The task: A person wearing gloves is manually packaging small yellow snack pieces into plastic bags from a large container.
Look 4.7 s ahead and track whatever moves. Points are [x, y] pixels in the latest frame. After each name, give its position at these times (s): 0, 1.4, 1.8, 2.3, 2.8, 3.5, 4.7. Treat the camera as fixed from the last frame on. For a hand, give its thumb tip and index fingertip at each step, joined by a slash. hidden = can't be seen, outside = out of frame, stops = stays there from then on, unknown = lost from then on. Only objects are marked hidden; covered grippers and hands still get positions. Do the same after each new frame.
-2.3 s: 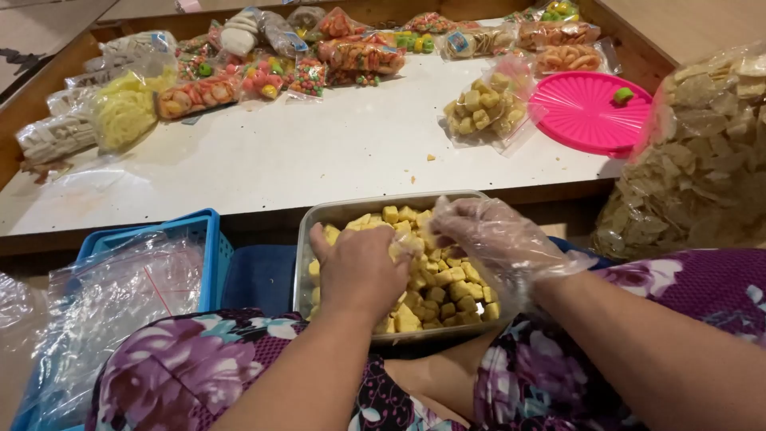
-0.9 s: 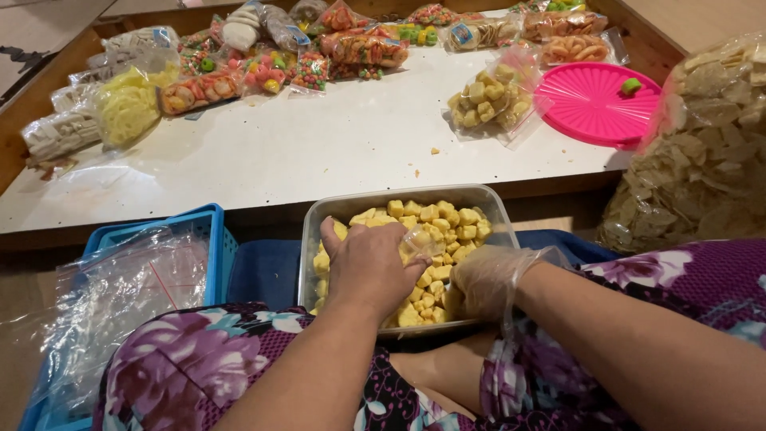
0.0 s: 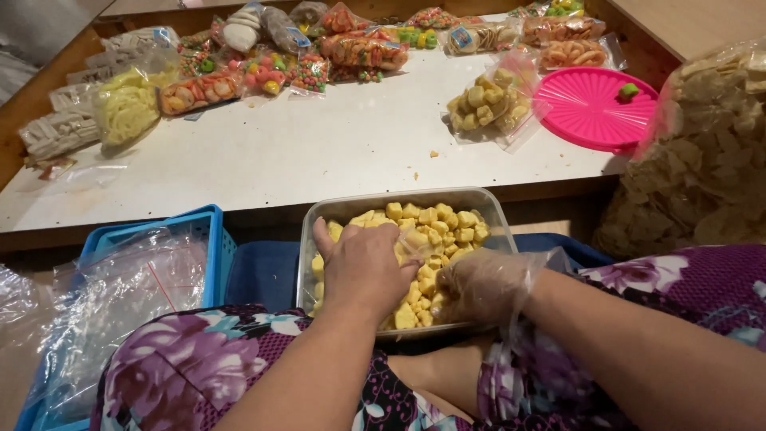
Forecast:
clear zip bag of yellow snack cubes: [412, 247] [417, 247] [417, 247] [412, 252] [415, 281] [410, 271] [403, 261]
left hand: [419, 263]/[397, 245] [430, 271]/[412, 230] [431, 269]/[414, 205] [441, 272]/[427, 246] [447, 267]/[434, 243] [434, 274]/[426, 245] [424, 238]/[399, 225]
right hand: [440, 320]/[457, 307] [412, 256]/[424, 256] [416, 244]/[413, 245] [421, 230]/[419, 235] [412, 243]/[418, 251] [427, 230]/[418, 225] [446, 316]/[440, 311]

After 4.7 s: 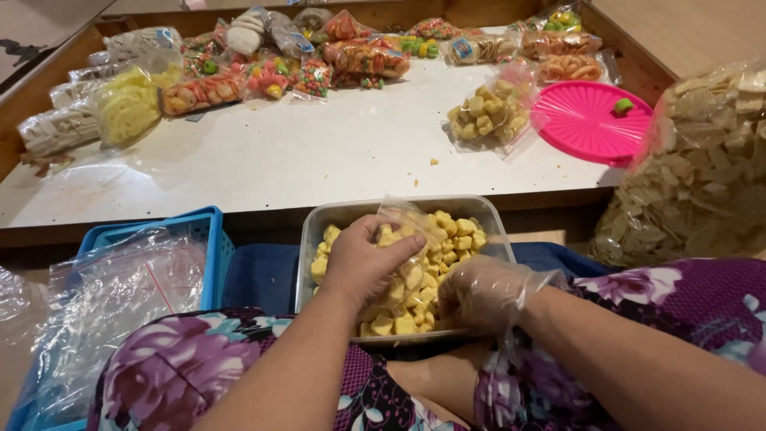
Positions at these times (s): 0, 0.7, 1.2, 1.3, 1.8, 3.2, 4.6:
clear zip bag of yellow snack cubes: [403, 266] [409, 277] [409, 284] [409, 284] [390, 254] [406, 271] [409, 279]
left hand: [425, 244]/[400, 230] [449, 276]/[425, 258] [444, 251]/[425, 246] [438, 247]/[420, 242] [411, 220]/[392, 220] [436, 240]/[420, 240] [425, 272]/[419, 226]
right hand: [444, 321]/[437, 316] [431, 238]/[435, 239] [417, 253]/[421, 259] [422, 250]/[425, 258] [447, 304]/[462, 306] [421, 238]/[416, 237] [426, 245]/[436, 254]

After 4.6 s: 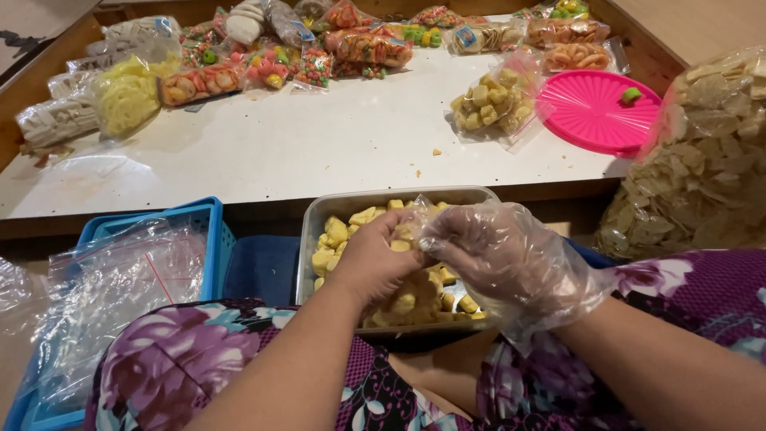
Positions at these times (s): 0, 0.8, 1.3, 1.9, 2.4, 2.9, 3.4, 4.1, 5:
clear zip bag of yellow snack cubes: [412, 273] [416, 270] [425, 258] [425, 247] [416, 254] [429, 241] [431, 241] [431, 250] [433, 267]
left hand: [428, 265]/[422, 218] [451, 273]/[439, 241] [445, 273]/[432, 236] [413, 210]/[409, 204] [392, 205]/[392, 204] [403, 204]/[401, 206] [402, 204]/[400, 200] [425, 224]/[417, 216] [432, 237]/[426, 228]
right hand: [429, 238]/[440, 247] [425, 233]/[431, 232] [427, 204]/[440, 175] [459, 185]/[459, 191] [436, 211]/[437, 217] [457, 188]/[463, 191] [448, 182]/[458, 192] [442, 211]/[445, 211] [437, 230]/[437, 238]

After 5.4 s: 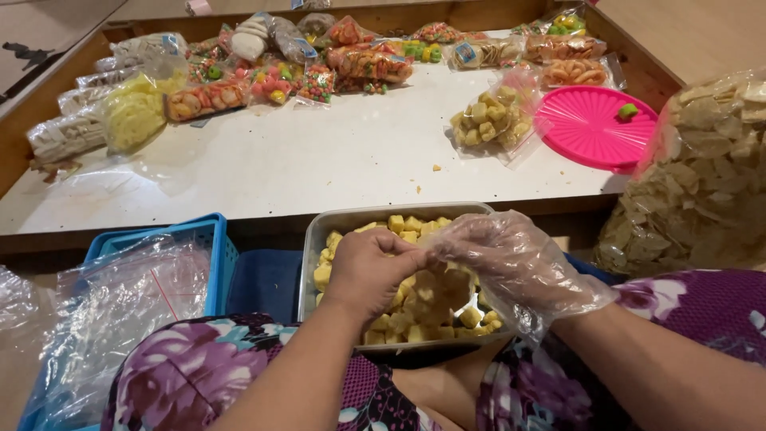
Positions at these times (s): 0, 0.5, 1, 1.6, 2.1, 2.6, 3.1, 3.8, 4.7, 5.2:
clear zip bag of yellow snack cubes: [436, 287] [422, 280] [431, 272] [433, 249] [479, 136] [468, 152] stops
clear zip bag with red seal line: hidden hidden hidden hidden hidden [142, 300] [128, 305] [388, 221] [410, 236] [411, 257]
left hand: [432, 255]/[419, 254] [415, 240]/[390, 258] [402, 210]/[406, 227] [450, 275]/[404, 237] [284, 222]/[251, 231] [247, 283]/[243, 279] [214, 307]/[198, 328] [393, 245]/[388, 258] [403, 262]/[385, 193] [390, 251]/[385, 261]
right hand: [428, 246]/[428, 255] [442, 228]/[428, 249] [457, 212]/[439, 221] [410, 269]/[421, 268] [518, 170]/[499, 183] [440, 252]/[440, 251] [434, 253]/[437, 254] [427, 252]/[422, 238] [430, 249]/[429, 246] [426, 259]/[420, 257]

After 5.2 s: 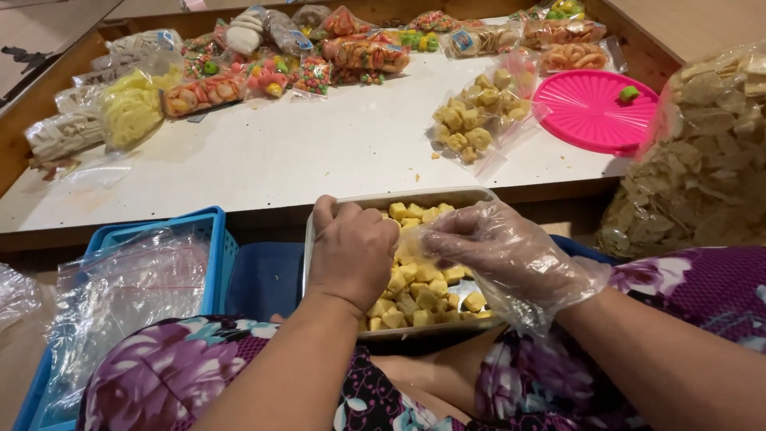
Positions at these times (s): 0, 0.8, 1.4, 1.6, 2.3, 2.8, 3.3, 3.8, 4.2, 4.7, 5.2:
clear zip bag with red seal line: [409, 242] [402, 231] [400, 233] [413, 248] [393, 238] [401, 252] [404, 258] [409, 254] [418, 248] [418, 242] [423, 242]
left hand: [388, 238]/[384, 248] [399, 248]/[372, 246] [383, 265]/[381, 215] [420, 282]/[423, 201] [402, 266]/[382, 213] [414, 280]/[386, 248] [416, 285]/[391, 252] [419, 279]/[396, 250] [430, 269]/[404, 245] [425, 264]/[408, 234] [431, 275]/[411, 233]
right hand: [423, 241]/[418, 241] [424, 213]/[411, 234] [410, 237]/[413, 249] [409, 279]/[393, 258] [434, 269]/[442, 240] [429, 321]/[447, 299] [434, 320]/[460, 309] [423, 245]/[423, 230] [418, 246]/[416, 234] [419, 247]/[415, 233] [423, 231]/[426, 221]

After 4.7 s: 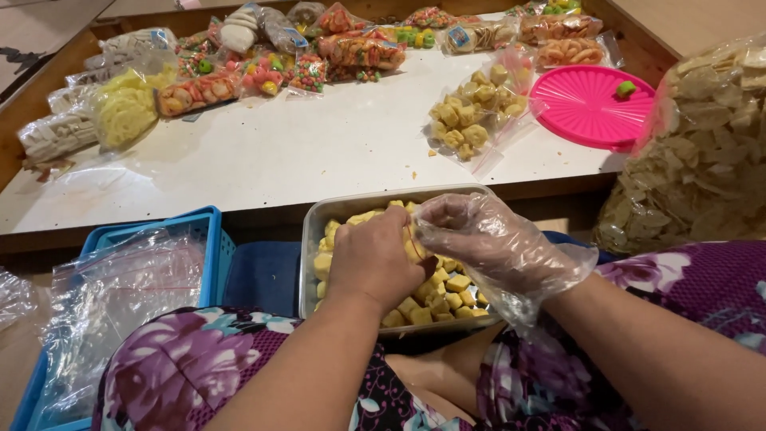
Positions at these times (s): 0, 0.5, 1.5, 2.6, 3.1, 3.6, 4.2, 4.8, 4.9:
clear zip bag with red seal line: [414, 241] [419, 241] [426, 237] [379, 197] [345, 185] [387, 220] [412, 241] [421, 243] [431, 236]
left hand: [422, 263]/[405, 233] [428, 274]/[407, 232] [424, 260]/[420, 256] [408, 225]/[362, 177] [380, 203]/[333, 177] [396, 242]/[371, 189] [420, 269]/[409, 222] [441, 270]/[420, 226] [442, 272]/[418, 225]
right hand: [416, 246]/[412, 232] [419, 231]/[423, 220] [435, 203]/[434, 216] [443, 231]/[446, 228] [437, 324]/[442, 276] [453, 311]/[453, 296] [419, 249]/[421, 238] [429, 225]/[428, 236] [439, 211]/[440, 220]

